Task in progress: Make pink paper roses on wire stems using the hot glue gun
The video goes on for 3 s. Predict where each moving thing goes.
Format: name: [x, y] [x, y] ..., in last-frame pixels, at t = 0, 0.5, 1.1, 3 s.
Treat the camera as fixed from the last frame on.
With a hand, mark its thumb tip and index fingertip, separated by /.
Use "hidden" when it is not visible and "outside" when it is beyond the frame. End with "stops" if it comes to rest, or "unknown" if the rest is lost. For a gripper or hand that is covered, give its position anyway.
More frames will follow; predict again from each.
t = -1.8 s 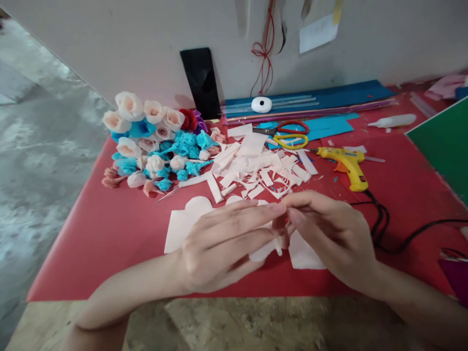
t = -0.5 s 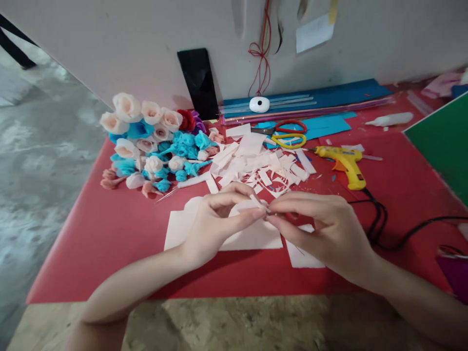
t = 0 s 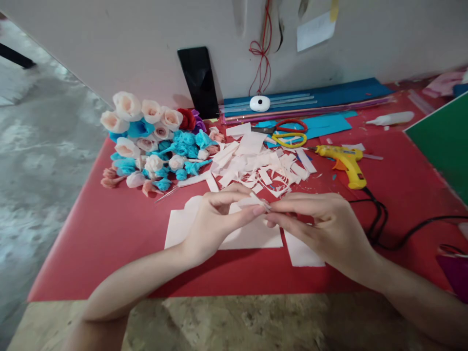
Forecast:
yellow hot glue gun: [345, 161] [345, 161] [345, 161] [353, 148]
wire stem with rolled pink paper: [260, 202] [259, 202] [255, 204] [270, 210]
right hand: [268, 216]/[265, 223] [268, 217]/[266, 226] [268, 217]/[264, 224] [346, 158]/[351, 153]

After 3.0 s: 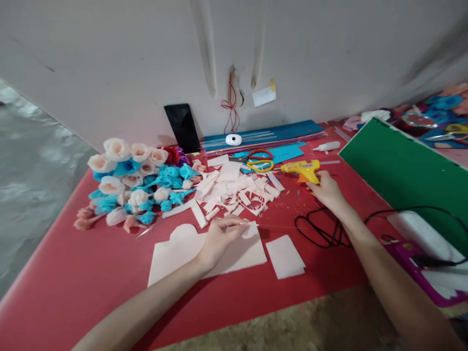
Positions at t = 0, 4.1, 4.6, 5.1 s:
wire stem with rolled pink paper: [249, 226] [228, 211] stops
left hand: [248, 224]/[249, 228] [229, 212]/[231, 212] stops

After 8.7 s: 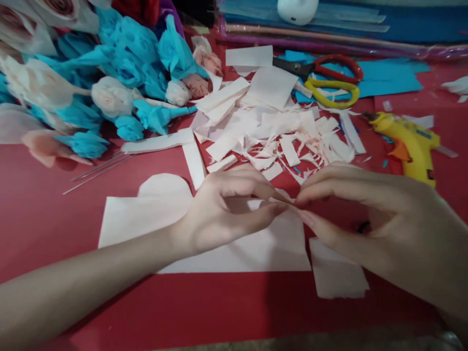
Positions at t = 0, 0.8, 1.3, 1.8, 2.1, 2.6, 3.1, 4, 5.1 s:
wire stem with rolled pink paper: [282, 202] [281, 199] [282, 195] [281, 190] [281, 188] [279, 186] [279, 187] [274, 192] [272, 188]
left hand: [284, 208]/[290, 210] [283, 205]/[290, 208] [278, 196]/[292, 196] [279, 200]/[299, 200] [276, 197]/[296, 201] [277, 196]/[292, 200] [278, 196]/[295, 199] [284, 202]/[287, 207] [282, 197]/[296, 198]
right hand: [309, 209]/[304, 212] [308, 206]/[301, 212] [303, 204]/[303, 208] [300, 199]/[296, 201] [301, 198]/[297, 199] [298, 196]/[294, 195] [294, 197]/[294, 197] [293, 204]/[301, 205] [296, 204]/[295, 213]

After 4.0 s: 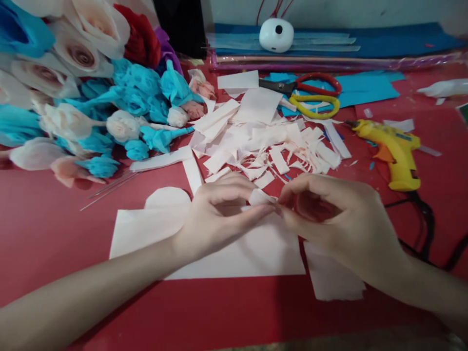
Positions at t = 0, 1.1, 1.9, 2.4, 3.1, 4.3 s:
wire stem with rolled pink paper: [263, 199] [259, 196] [256, 199] [263, 195] [257, 192] [318, 235]
left hand: [271, 207]/[273, 212] [268, 203]/[278, 204] [269, 203]/[276, 206] [266, 207]/[281, 201] [266, 199]/[273, 204] [311, 251]/[312, 264]
right hand: [280, 209]/[286, 210] [281, 209]/[280, 217] [282, 211]/[273, 215] [283, 206]/[278, 209] [284, 200]/[277, 206] [329, 239]/[317, 231]

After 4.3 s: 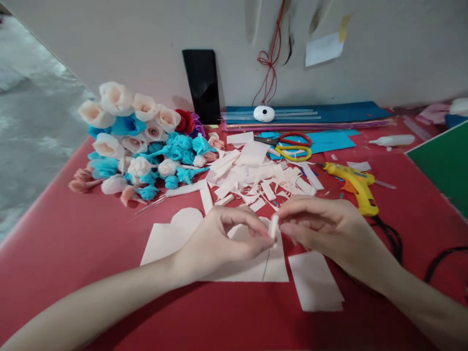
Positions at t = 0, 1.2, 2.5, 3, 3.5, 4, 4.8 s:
wire stem with rolled pink paper: [273, 228] [277, 217] [259, 220] [257, 219] [268, 217] stops
left hand: [272, 239]/[270, 244] [259, 230]/[279, 225] [255, 222]/[262, 221] [254, 222]/[263, 220] [255, 220]/[262, 221] stops
right hand: [277, 229]/[273, 226] [287, 218]/[287, 215] [260, 221]/[260, 216] [263, 222]/[261, 223] [288, 188]/[291, 196] [267, 218]/[266, 220] [267, 219]/[266, 222]

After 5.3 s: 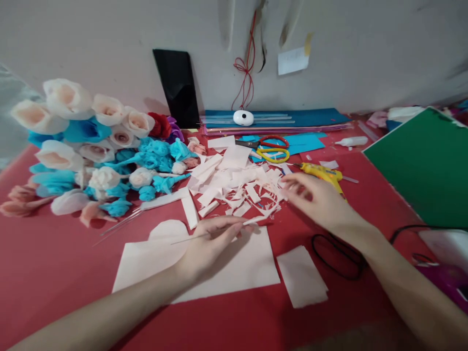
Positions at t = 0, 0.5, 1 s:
yellow hot glue gun: [326, 175] [327, 179] [352, 179]
right hand: [284, 194]/[283, 182] [340, 191]/[333, 189] [341, 202]/[340, 197]

